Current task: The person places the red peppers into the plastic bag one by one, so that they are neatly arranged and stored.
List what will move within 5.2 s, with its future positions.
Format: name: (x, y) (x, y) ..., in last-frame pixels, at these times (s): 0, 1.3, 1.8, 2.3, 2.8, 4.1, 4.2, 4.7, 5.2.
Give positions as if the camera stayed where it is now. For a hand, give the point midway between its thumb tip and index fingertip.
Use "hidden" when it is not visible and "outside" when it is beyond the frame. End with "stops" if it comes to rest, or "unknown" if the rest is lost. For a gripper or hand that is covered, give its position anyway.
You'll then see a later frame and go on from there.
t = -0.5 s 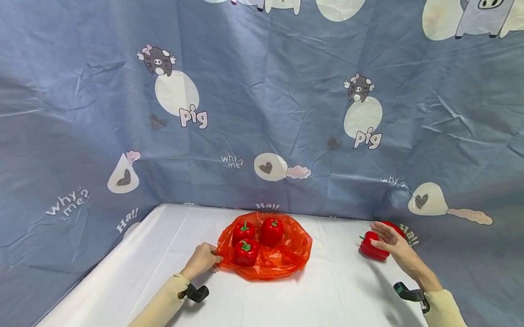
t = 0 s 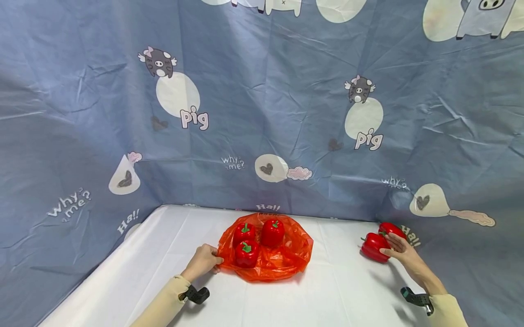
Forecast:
red bell pepper: (376, 247) (375, 246) (372, 246) (369, 244) (371, 247) (375, 233) (373, 232) (359, 228) (333, 230)
right hand: (380, 240) (374, 247) (370, 247) (366, 244) (369, 246) (367, 232) (366, 232) (350, 228) (324, 230)

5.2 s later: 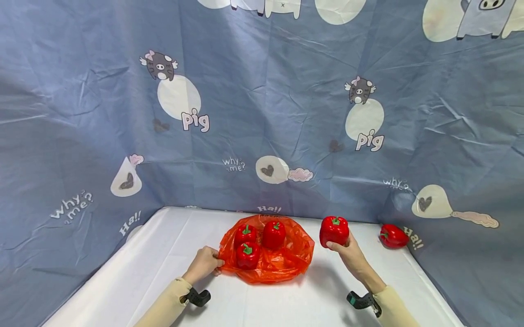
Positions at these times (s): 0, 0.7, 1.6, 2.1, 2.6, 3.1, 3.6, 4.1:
red bell pepper: (334, 232) (295, 236) (278, 242) (278, 244) (277, 250) stops
right hand: (325, 231) (286, 236) (274, 243) (275, 246) (274, 253) (273, 256) (273, 258) (277, 255)

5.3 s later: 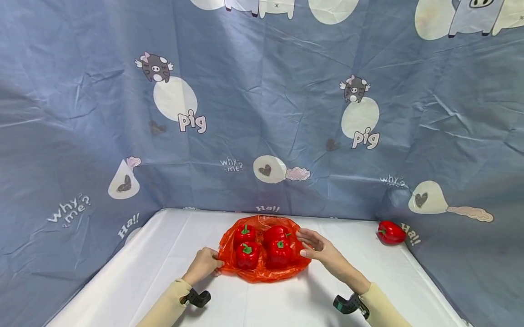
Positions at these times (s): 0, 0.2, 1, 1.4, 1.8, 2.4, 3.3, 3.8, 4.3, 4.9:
right hand: (295, 240) (301, 243) (366, 246) (393, 246) (397, 236) (396, 238) (393, 238) (390, 237) (385, 238) (386, 241)

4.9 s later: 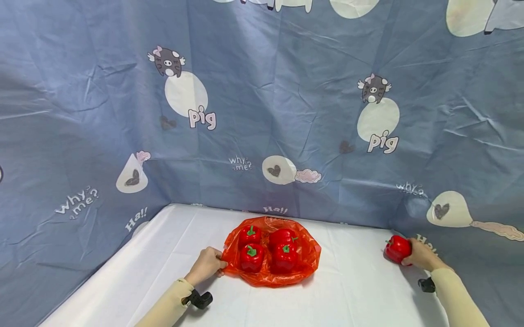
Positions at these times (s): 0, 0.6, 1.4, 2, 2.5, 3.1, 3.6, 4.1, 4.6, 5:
red bell pepper: (399, 249) (403, 244) (408, 245) (407, 246) (402, 243) (346, 221) (297, 220) (274, 231) (270, 233) (267, 235)
right hand: (399, 252) (400, 247) (403, 249) (402, 250) (395, 245) (337, 225) (289, 224) (268, 233) (263, 237) (264, 236)

